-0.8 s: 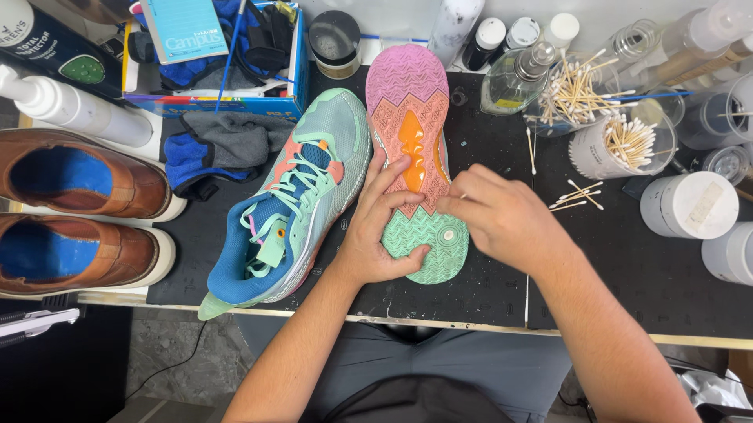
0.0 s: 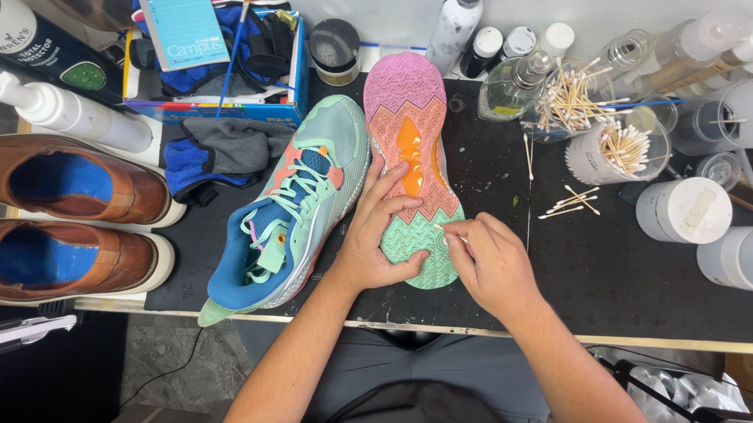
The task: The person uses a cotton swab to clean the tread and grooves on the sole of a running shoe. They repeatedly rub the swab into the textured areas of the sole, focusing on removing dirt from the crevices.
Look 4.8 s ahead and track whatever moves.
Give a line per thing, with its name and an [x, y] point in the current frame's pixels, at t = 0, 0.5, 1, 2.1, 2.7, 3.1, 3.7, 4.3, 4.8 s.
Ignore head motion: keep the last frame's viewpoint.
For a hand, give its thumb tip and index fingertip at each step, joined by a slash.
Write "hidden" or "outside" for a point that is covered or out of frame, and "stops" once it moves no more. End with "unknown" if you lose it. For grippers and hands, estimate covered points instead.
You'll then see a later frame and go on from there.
wooden cotton swab: [449, 233] [448, 236] [449, 241] [486, 219] [452, 242] [508, 198] hidden hidden hidden
wooden cotton swab: hidden hidden hidden hidden hidden hidden hidden [564, 208] [554, 58]
left hand: [423, 253]/[417, 203] [424, 257]/[419, 208] [424, 255]/[416, 206] [427, 261]/[395, 173] [405, 256]/[382, 176] [405, 253]/[385, 176] [416, 250]/[395, 174] stops
right hand: [448, 239]/[449, 231] [446, 243]/[448, 234] [446, 246]/[449, 236] [478, 219]/[481, 213] [447, 242]/[448, 236] [509, 197]/[508, 193] [619, 141]/[631, 126] [560, 209]/[566, 203] [564, 68]/[561, 59]

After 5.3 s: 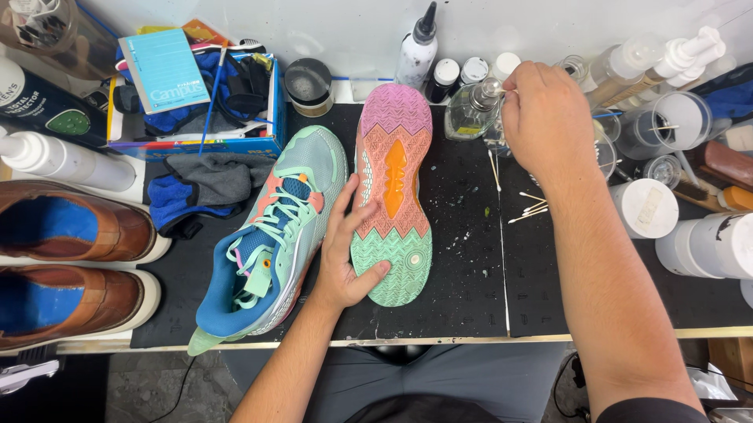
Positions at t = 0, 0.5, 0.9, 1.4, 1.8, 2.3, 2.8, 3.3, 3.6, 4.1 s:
wooden cotton swab: [504, 90] [505, 92] [533, 115] [429, 258] [419, 266] [408, 262] [410, 258] [412, 254] [412, 252] [406, 251]
left hand: [390, 264]/[373, 204] [390, 263]/[377, 215] [389, 262]/[375, 216] [383, 262]/[370, 216] [373, 256]/[370, 218] [372, 268]/[366, 220] stops
right hand: [512, 96]/[515, 91] [510, 96]/[516, 97] [531, 126]/[535, 122] [422, 262]/[420, 254] [412, 271]/[412, 259] [406, 267]/[406, 259] [407, 265]/[409, 257] [410, 263]/[412, 256] [411, 259]/[410, 252] [405, 257]/[406, 251]

